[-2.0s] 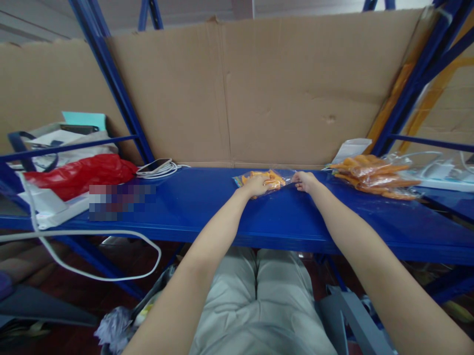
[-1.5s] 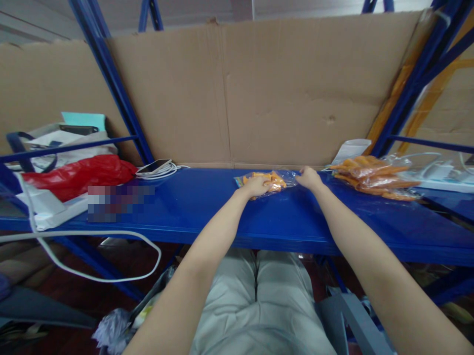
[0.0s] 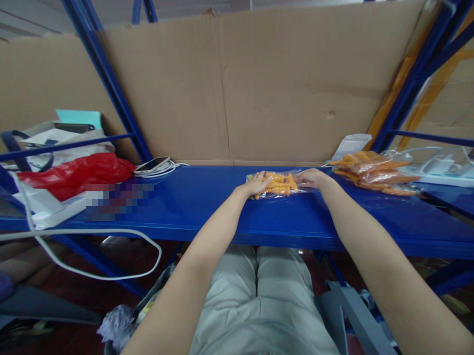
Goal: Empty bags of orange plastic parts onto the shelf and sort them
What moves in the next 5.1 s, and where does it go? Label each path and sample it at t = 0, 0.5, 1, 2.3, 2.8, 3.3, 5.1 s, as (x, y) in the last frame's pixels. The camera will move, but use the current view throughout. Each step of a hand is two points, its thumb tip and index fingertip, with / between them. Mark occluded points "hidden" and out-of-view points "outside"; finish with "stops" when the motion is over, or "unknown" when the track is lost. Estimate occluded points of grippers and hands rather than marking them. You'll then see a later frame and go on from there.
clear plastic bag with colorful header: (276, 184) (274, 183) (273, 184) (265, 181) (264, 172) (263, 170) (271, 158)
bunch of orange plastic parts: (276, 183) (274, 183) (273, 183) (261, 182) (265, 175) (263, 172) (271, 163)
left hand: (271, 177)/(266, 172) (262, 170)/(259, 172) (248, 173)/(250, 174) (243, 177)/(238, 175) (250, 178)/(248, 182) (250, 168)/(251, 167) unknown
right hand: (293, 178)/(290, 176) (289, 171)/(287, 176) (291, 177)/(290, 170) (265, 197)/(257, 173) (285, 179)/(286, 178) (282, 179)/(280, 178) (286, 155)/(283, 153)

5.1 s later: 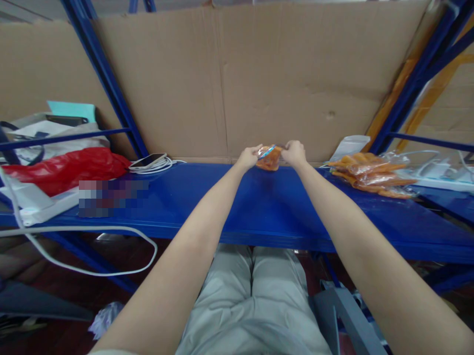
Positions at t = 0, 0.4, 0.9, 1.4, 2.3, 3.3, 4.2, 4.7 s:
clear plastic bag with colorful header: (269, 157) (273, 151) (271, 156) (275, 157) (283, 152) (276, 131) (251, 158) (254, 170)
bunch of orange plastic parts: (269, 162) (271, 163) (271, 168) (271, 165) (273, 161) (271, 171) stops
right hand: (284, 154)/(282, 152) (293, 136)/(290, 134) (293, 145)/(289, 142) (286, 146)/(287, 146) unknown

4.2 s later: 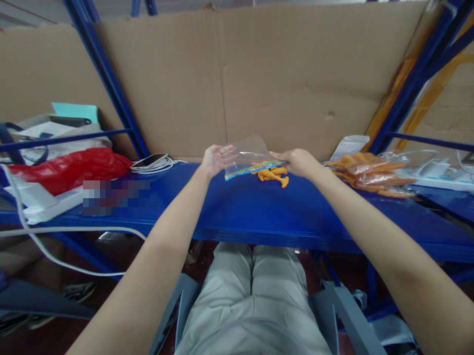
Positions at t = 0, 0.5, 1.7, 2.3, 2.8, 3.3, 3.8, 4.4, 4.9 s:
clear plastic bag with colorful header: (250, 159) (254, 171) (262, 183) (254, 197) (253, 195) (253, 190) (252, 182) (250, 182) (256, 168)
left hand: (226, 150)/(234, 143) (228, 163)/(229, 148) (236, 165)/(236, 149) (259, 177)/(262, 180) (251, 172)/(256, 173) unknown
right hand: (283, 163)/(269, 154) (281, 167)/(271, 158) (272, 177)/(274, 170) (269, 184)/(261, 181) (268, 184)/(260, 177) (271, 181)/(262, 174) (270, 170)/(273, 172) (272, 172)/(279, 176) (280, 165)/(287, 169)

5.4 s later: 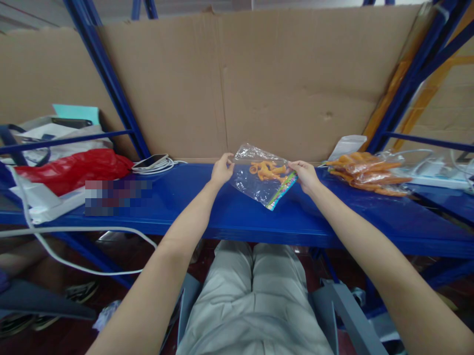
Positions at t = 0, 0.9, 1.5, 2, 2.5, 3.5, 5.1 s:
clear plastic bag with colorful header: (261, 176) (263, 162) (261, 155) (264, 161) (263, 173) (262, 174) (252, 160)
left hand: (232, 164)/(233, 156) (245, 169)/(244, 171) (243, 163)/(240, 164) (245, 162)/(241, 162) (244, 162)/(240, 162) (239, 161)/(239, 161) (231, 161)/(231, 157)
right hand: (285, 163)/(289, 167) (292, 161)/(293, 162) (268, 172)/(267, 179) (265, 181)/(267, 183) (266, 186)/(268, 184) (268, 192)/(267, 186) (273, 175)/(273, 174)

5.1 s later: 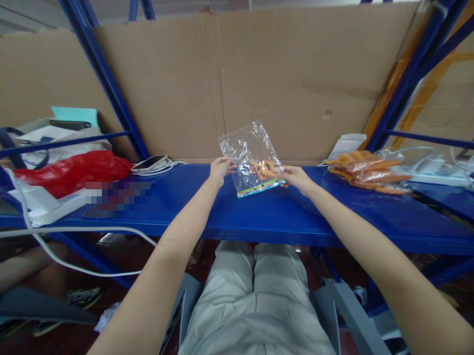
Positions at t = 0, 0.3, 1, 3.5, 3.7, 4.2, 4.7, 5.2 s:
clear plastic bag with colorful header: (251, 160) (253, 160) (226, 173) (179, 166) (180, 165) (177, 169) stops
right hand: (273, 175)/(273, 174) (275, 186)/(275, 190) stops

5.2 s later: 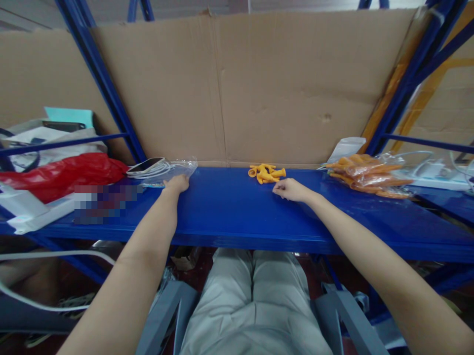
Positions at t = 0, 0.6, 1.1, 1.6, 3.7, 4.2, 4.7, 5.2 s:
clear bag filled with orange parts: (359, 162) (359, 162) (359, 162) (358, 163) hidden (338, 164) (309, 152) (253, 185)
left hand: (187, 177)/(186, 177) (188, 178)/(186, 177) (188, 178)/(185, 176) (188, 179)/(188, 176) (274, 176)/(273, 166) (273, 174)/(269, 164) (264, 161)/(268, 143) (263, 173)/(266, 168)
right hand: (275, 190)/(275, 196) (279, 185)/(277, 191) (348, 162)/(368, 150) (346, 173)/(387, 164) unknown

